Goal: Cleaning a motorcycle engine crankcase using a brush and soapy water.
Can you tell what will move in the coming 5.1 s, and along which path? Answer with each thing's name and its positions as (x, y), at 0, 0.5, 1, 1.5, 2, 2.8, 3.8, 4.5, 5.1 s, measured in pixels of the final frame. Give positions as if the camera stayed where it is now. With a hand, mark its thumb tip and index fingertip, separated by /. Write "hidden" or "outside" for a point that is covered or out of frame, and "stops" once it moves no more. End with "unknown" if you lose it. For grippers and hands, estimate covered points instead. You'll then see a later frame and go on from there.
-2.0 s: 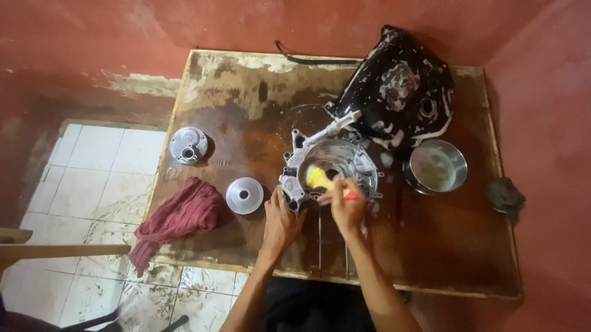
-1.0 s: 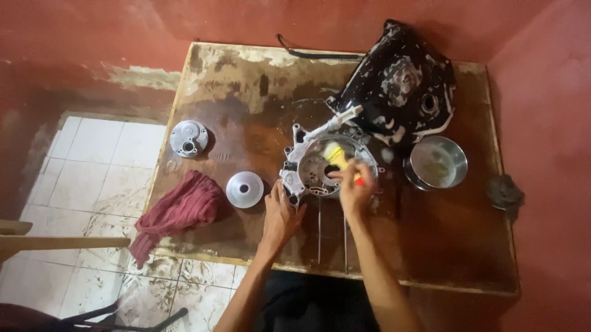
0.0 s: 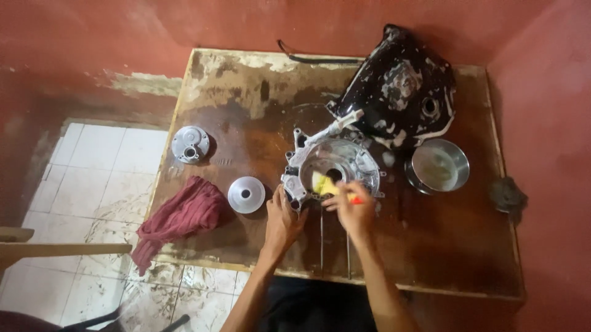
yellow paintbrush with red tip: (334, 190) (337, 196) (333, 201) (355, 193) (350, 183) (345, 199) (339, 208) (367, 209) (370, 211)
right hand: (331, 189)/(330, 192) (340, 193)/(341, 199) (342, 194)/(341, 202) (357, 194)/(354, 202) (345, 185)/(342, 194) (342, 200)/(342, 205) (343, 205)/(343, 212) (367, 212)/(365, 215) (369, 218)/(370, 219)

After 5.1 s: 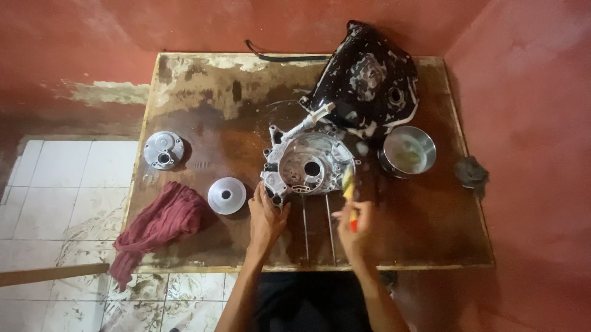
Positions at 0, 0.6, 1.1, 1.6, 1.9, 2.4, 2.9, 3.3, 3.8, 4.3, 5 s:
yellow paintbrush with red tip: (350, 199) (343, 201) (345, 190) (373, 199) (372, 202) (384, 200) (409, 189) (435, 173) (428, 162) (429, 164) (366, 151)
silver crankcase with long studs: (310, 164) (310, 164) (310, 164) (310, 164) (308, 161) (309, 166) (306, 176) (299, 164) (294, 148) (288, 140) (302, 156)
left hand: (287, 204)/(263, 179) (287, 205)/(261, 180) (288, 214)/(265, 188) (316, 227)/(333, 224) (320, 237)/(333, 230) (319, 253)/(331, 245) (321, 256)/(346, 232) (338, 166)/(347, 165) (286, 80)/(303, 102) (258, 58)/(288, 73) (263, 77)/(303, 106)
right hand: (349, 205)/(350, 207) (349, 203)/(350, 207) (346, 192)/(344, 195) (390, 204)/(390, 207) (388, 205)/(387, 207) (404, 205)/(403, 210) (432, 203)/(426, 198) (449, 181)/(446, 177) (432, 154)/(430, 161) (443, 166)/(438, 167) (372, 170)/(363, 157)

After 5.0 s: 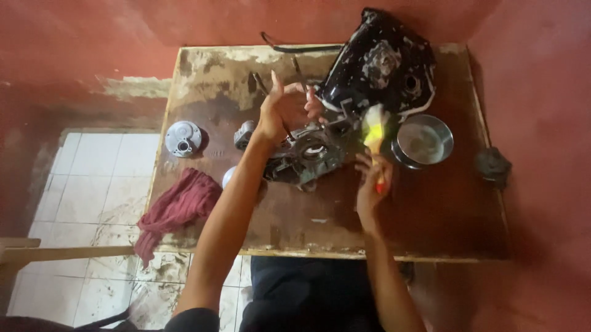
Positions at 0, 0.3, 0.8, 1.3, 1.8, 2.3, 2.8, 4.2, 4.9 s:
yellow paintbrush with red tip: (376, 149) (382, 145) (380, 163) (386, 170) (430, 181) (447, 167) (435, 163) (316, 169) (327, 147)
silver crankcase with long studs: (307, 152) (319, 173) (310, 163) stops
left hand: (269, 75)/(309, 102) (259, 81)/(299, 99) (236, 100)/(265, 97) (231, 127)/(256, 115) (232, 147)/(248, 134) (261, 150)/(265, 150) (314, 192)/(284, 163) (320, 200)/(284, 165) (321, 200)/(285, 166)
right hand: (381, 169)/(373, 156) (380, 168)/(380, 155) (380, 187)/(380, 172) (390, 191)/(386, 176) (440, 188)/(438, 182) (450, 164)/(459, 165) (438, 156)/(437, 160) (318, 170)/(321, 168) (331, 148)/(330, 152)

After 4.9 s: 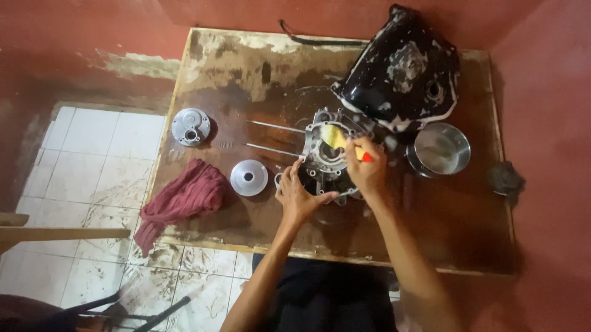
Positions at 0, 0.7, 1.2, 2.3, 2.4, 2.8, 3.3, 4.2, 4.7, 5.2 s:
yellow paintbrush with red tip: (345, 144) (320, 165) (333, 153) (353, 156) (342, 169) (363, 160) (340, 151) (348, 151) (364, 150) (337, 162)
left hand: (335, 198)/(299, 161) (335, 198)/(299, 164) (332, 196)/(298, 165) (325, 190)/(292, 169) stops
right hand: (350, 145)/(348, 149) (321, 171)/(323, 172) (337, 152)/(339, 158) (352, 155)/(354, 161) (341, 170)/(343, 170) (360, 162)/(362, 170) (331, 157)/(332, 156) (352, 148)/(354, 156) (359, 149)/(362, 155) (339, 152)/(338, 157)

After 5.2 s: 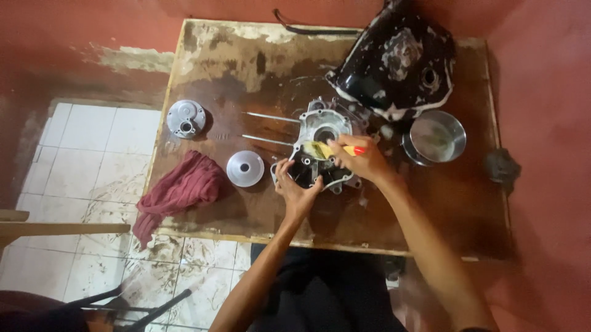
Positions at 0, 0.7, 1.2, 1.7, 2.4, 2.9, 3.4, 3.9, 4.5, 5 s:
yellow paintbrush with red tip: (332, 150) (338, 181) (333, 173) (325, 165) (315, 149) (317, 138) (329, 132) (331, 140) (339, 143) (327, 150)
right hand: (335, 140)/(334, 146) (340, 176)/(346, 183) (336, 167)/(340, 175) (326, 158)/(334, 170) (319, 152)/(321, 155) (319, 138)/(324, 145) (326, 136)/(328, 137) (321, 150)/(326, 154) (330, 150)/(329, 146) (329, 148)/(331, 150)

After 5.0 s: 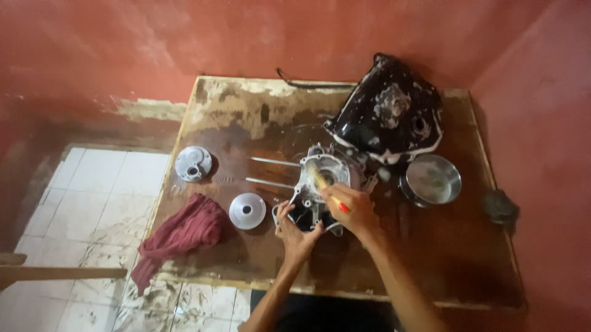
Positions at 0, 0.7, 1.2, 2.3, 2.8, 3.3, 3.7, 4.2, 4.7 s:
yellow paintbrush with red tip: (327, 189) (331, 189) (336, 196) (446, 193) (386, 185) (388, 196) (388, 194) (390, 209) (383, 195)
right hand: (328, 188)/(330, 189) (322, 194)/(323, 197) (332, 200)/(333, 198) (448, 187)/(444, 196) (395, 183)/(387, 189) (393, 185)/(390, 197) (397, 185)/(396, 192) (395, 198)/(391, 208) (388, 187)/(385, 199)

